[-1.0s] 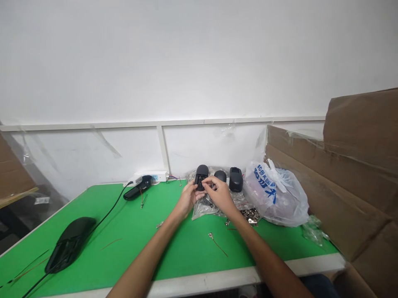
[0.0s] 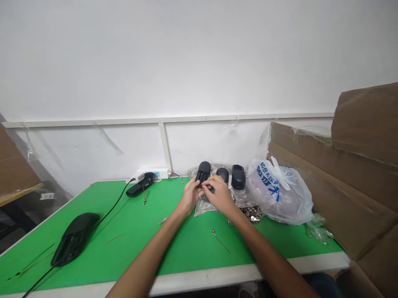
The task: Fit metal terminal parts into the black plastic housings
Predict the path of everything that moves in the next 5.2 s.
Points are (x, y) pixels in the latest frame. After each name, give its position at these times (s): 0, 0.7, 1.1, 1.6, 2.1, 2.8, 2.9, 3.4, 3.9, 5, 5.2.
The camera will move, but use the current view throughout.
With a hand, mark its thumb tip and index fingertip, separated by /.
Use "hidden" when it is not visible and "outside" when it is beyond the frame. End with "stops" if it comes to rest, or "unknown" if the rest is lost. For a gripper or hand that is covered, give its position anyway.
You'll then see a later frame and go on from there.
black plastic housing: (203, 174) (204, 175) (204, 176) (203, 175) (203, 178) (202, 176) (200, 174) (197, 171) (199, 199) (195, 213) (196, 215)
left hand: (202, 181)/(201, 178) (202, 183)/(200, 180) (203, 183)/(201, 180) (203, 183)/(200, 182) (203, 186)/(201, 184) (201, 184)/(198, 179) (201, 181)/(195, 176) (181, 168)/(186, 165) (198, 177)/(201, 181) (204, 192)/(200, 199) (204, 193)/(199, 201)
right hand: (205, 186)/(201, 187) (204, 190)/(200, 188) (204, 190)/(201, 187) (203, 190)/(198, 187) (203, 194)/(200, 190) (202, 192)/(196, 188) (202, 190)/(198, 181) (212, 183)/(221, 163) (209, 191)/(206, 180) (206, 198)/(203, 197) (207, 200)/(202, 199)

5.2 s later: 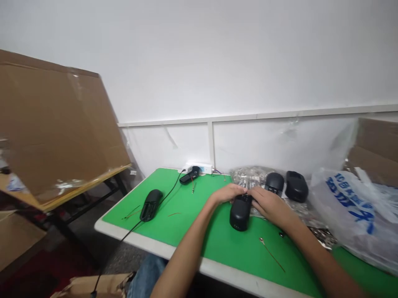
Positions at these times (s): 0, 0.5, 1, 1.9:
black plastic housing: (241, 211) (236, 209) (244, 203) (245, 183)
left hand: (251, 192)/(243, 198) (250, 189)/(244, 196) (246, 179)/(246, 187) (237, 174)/(237, 174)
right hand: (253, 199)/(247, 197) (251, 196)/(245, 195) (255, 191)/(249, 191) (258, 187)/(254, 178)

